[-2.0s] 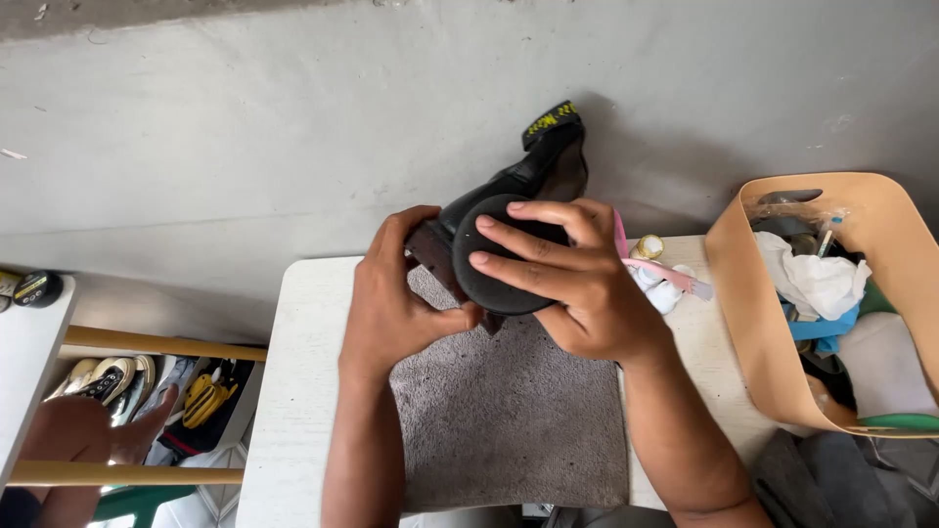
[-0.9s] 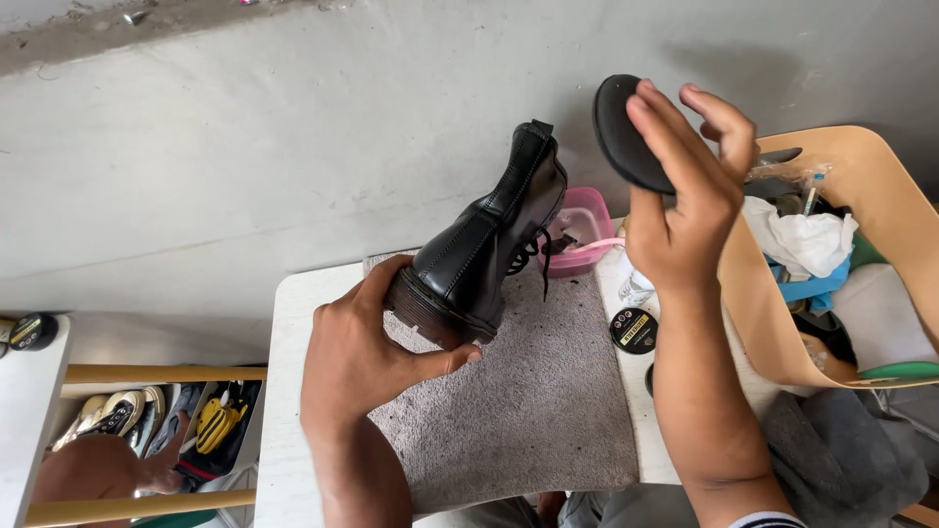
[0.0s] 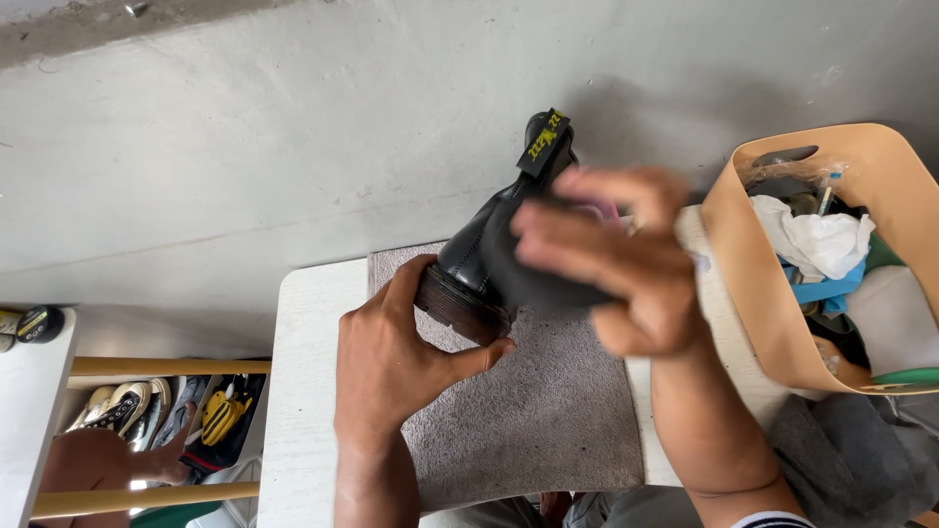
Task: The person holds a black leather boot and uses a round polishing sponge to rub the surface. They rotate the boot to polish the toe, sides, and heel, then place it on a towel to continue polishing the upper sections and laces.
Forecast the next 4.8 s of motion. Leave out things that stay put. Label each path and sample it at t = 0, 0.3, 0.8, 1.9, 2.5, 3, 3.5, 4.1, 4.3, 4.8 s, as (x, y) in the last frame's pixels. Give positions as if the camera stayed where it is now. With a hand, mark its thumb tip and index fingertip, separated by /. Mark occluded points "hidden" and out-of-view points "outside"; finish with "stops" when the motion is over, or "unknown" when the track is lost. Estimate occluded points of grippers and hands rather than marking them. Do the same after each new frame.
black leather boot: (477, 246) (474, 255) (504, 197) (480, 204) (436, 228) (420, 247) (425, 257) (426, 261) (395, 255) (454, 219)
round black polishing sponge: (546, 257) (538, 228) (519, 269) (502, 253) (469, 278) (457, 257) (478, 200) (524, 177) (435, 288) (451, 288)
left hand: (510, 344)/(433, 260) (525, 343)/(436, 278) (522, 345)/(428, 289) (519, 334)/(421, 284) (469, 334)/(384, 280) (434, 347)/(367, 274) (417, 350)/(364, 274) (408, 360)/(354, 284) (410, 352)/(345, 287) (435, 352)/(388, 278)
right hand: (592, 307)/(523, 248) (553, 256)/(503, 216) (544, 285)/(481, 282) (531, 278)/(471, 262) (488, 299)/(458, 247) (472, 281)/(453, 222) (508, 231)/(480, 177) (540, 202)/(539, 148) (457, 303)/(421, 260) (465, 314)/(415, 305)

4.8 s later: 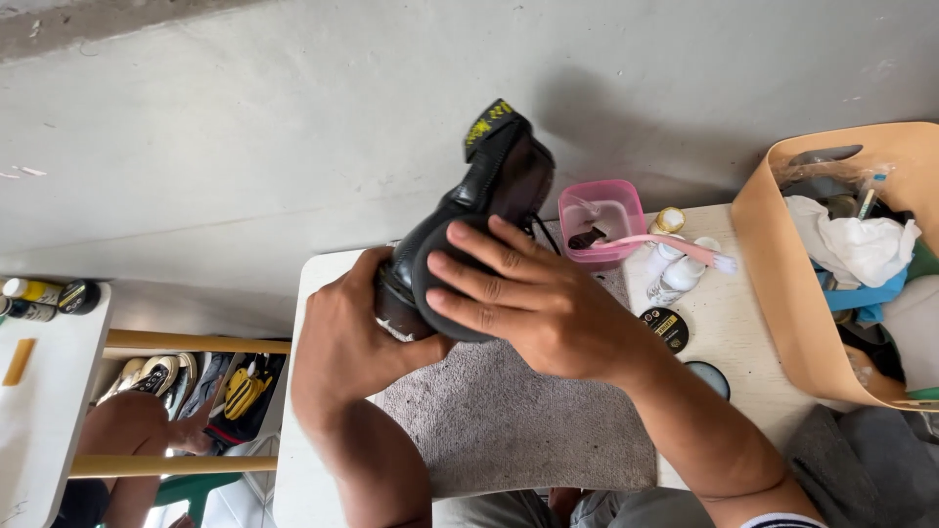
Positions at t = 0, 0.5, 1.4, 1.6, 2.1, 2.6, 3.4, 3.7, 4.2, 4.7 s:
black leather boot: (472, 210) (435, 214) (434, 237) (445, 234) (445, 231) (460, 230) (449, 219) stops
round black polishing sponge: (467, 279) (474, 265) (491, 295) (541, 250) (491, 297) (504, 289) (488, 294) (472, 316) (507, 336) (491, 276)
left hand: (448, 341)/(404, 266) (429, 323)/(373, 258) (412, 332)/(366, 259) (421, 334)/(378, 259) (432, 330)/(379, 260) (443, 324)/(386, 251) (434, 314)/(374, 252) (435, 317)/(381, 255) (439, 316)/(381, 251) (447, 323)/(387, 252)
right hand: (479, 305)/(430, 294) (512, 274)/(462, 251) (516, 306)/(470, 289) (557, 262)/(522, 229) (522, 314)/(482, 298) (515, 300)/(530, 311) (500, 298)/(462, 266) (508, 327)/(452, 293) (544, 336)/(491, 320) (524, 284)/(489, 246)

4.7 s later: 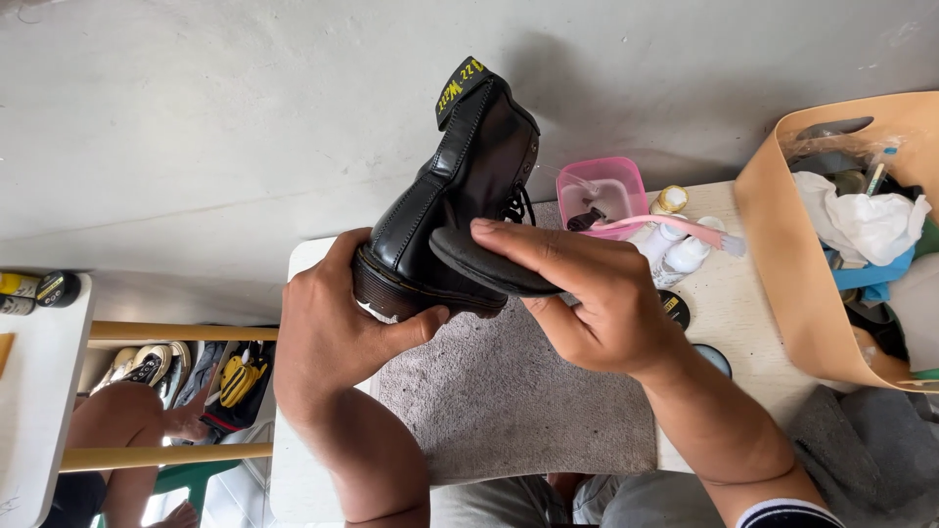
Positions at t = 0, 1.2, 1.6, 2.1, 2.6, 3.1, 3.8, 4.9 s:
black leather boot: (452, 205) (450, 206) (462, 212) (449, 215) (449, 229) (434, 237) (485, 224) (494, 276)
round black polishing sponge: (491, 264) (484, 375) (468, 376) (526, 328) (536, 319) (493, 275) (429, 337) (614, 222)
left hand: (445, 313)/(379, 239) (435, 310)/(373, 243) (452, 313)/(394, 245) (428, 316)/(377, 240) (420, 328)/(380, 240) (421, 329)/(382, 239) (424, 318)/(419, 241) (406, 318)/(423, 209)
right hand: (527, 272)/(489, 233) (515, 349)/(463, 353) (511, 363)/(450, 382) (552, 320)/(494, 321) (544, 314)/(507, 312) (516, 290)/(476, 279) (452, 373)/(410, 367) (638, 237)/(607, 191)

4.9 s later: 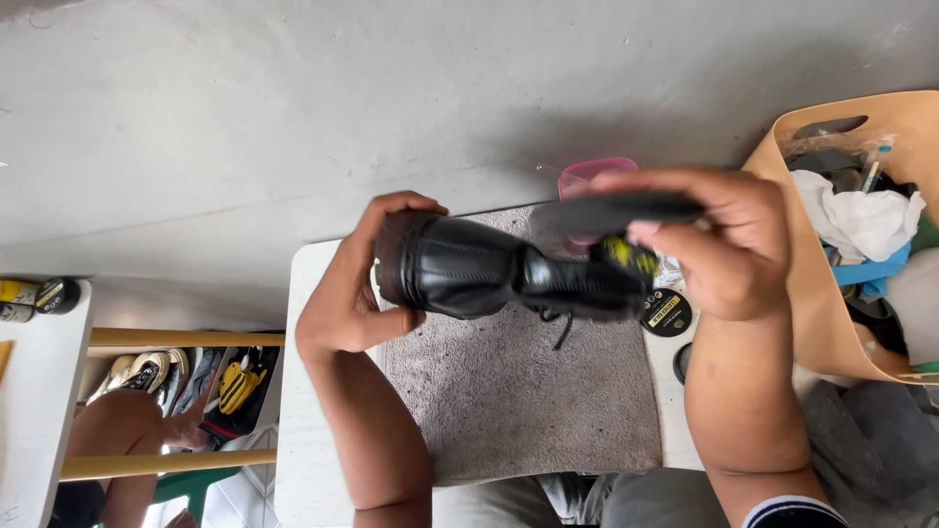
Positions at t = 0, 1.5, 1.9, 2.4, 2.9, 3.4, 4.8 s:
black leather boot: (499, 271) (642, 216) (557, 326) (472, 333) (439, 344) (434, 345) (305, 376)
round black polishing sponge: (616, 214) (524, 253) (679, 294) (509, 291) (501, 272) (537, 251) (733, 186)
left hand: (413, 314)/(429, 207) (492, 330)/(471, 216) (471, 369)/(509, 265) (396, 281)/(457, 220) (355, 285)/(420, 245) (350, 298)/(422, 248) (206, 254)/(186, 257)
right hand: (641, 229)/(609, 185) (544, 277)/(495, 273) (706, 297)/(668, 267) (537, 318)/(488, 287) (530, 284)/(493, 247) (547, 246)/(543, 255) (755, 188)/(763, 131)

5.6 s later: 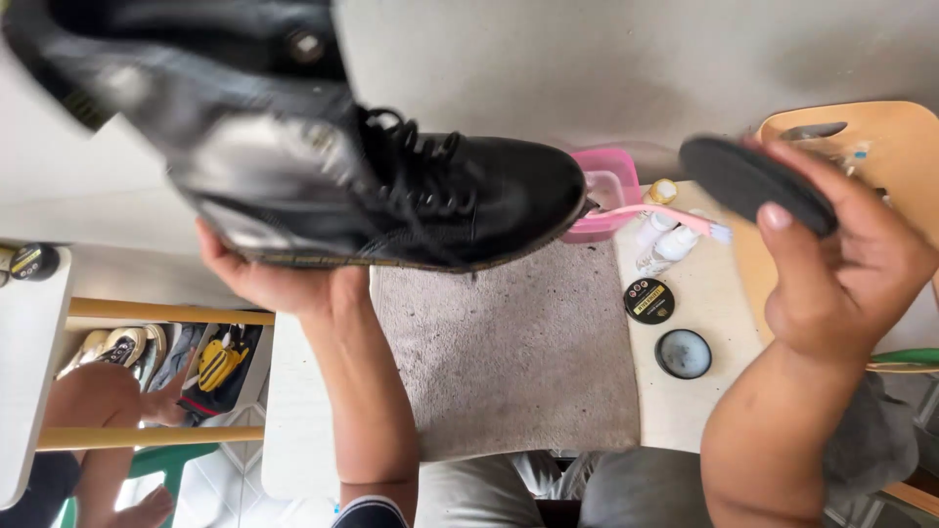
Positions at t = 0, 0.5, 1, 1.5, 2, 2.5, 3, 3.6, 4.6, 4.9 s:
black leather boot: (323, 169) (413, 225) (443, 282) (449, 286) (448, 304) (450, 298) (424, 303) (472, 269) (474, 284) (476, 280)
round black polishing sponge: (756, 185) (642, 405) (642, 402) (644, 386) (644, 384) (645, 381) (644, 382) (648, 384) (652, 386) (721, 390)
left hand: (205, 216)/(234, 143) (318, 196)/(335, 177) (366, 228)/(404, 221) (362, 250)/(396, 228) (383, 234)/(414, 219) (394, 236)/(421, 221) (384, 241)/(406, 226) (383, 228)/(401, 215) (401, 240)/(407, 243) (403, 244)/(400, 258)
right hand: (765, 206)/(787, 144) (672, 403)/(657, 394) (667, 398)/(656, 372) (677, 385)/(664, 364) (677, 384)/(664, 362) (676, 382)/(664, 365) (673, 382)/(664, 367) (678, 385)/(670, 370) (681, 386)/(676, 371) (736, 413)/(755, 393)

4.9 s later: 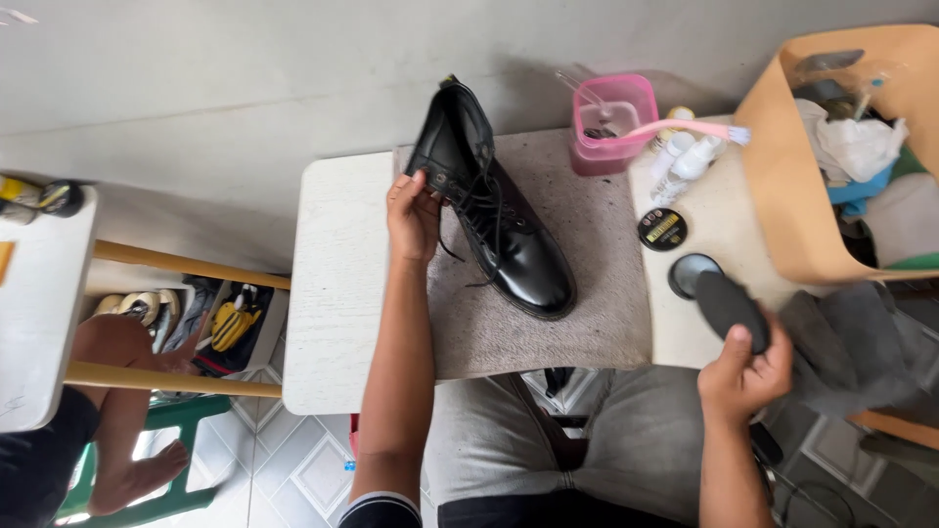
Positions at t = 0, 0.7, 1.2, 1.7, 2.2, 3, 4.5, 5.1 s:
black leather boot: (491, 213) (492, 212) (488, 212) (471, 207) (476, 160) (474, 138) (494, 210) (494, 209)
round black polishing sponge: (731, 311) (699, 275) (725, 269) (438, 166) (471, 204) (437, 181) (698, 292) (695, 281)
left hand: (421, 174)/(417, 189) (423, 170)/(429, 168) (428, 175)/(431, 181) (420, 169)/(437, 177) (425, 172)/(440, 173) (426, 181)/(441, 183) (447, 186)/(431, 154) (479, 199)/(431, 143)
right hand: (746, 330)/(765, 313) (697, 294)/(680, 272) (733, 289)/(729, 262) (457, 187)/(444, 148) (495, 223)/(456, 206) (448, 188)/(421, 166) (707, 305)/(691, 282) (701, 291)/(685, 271)

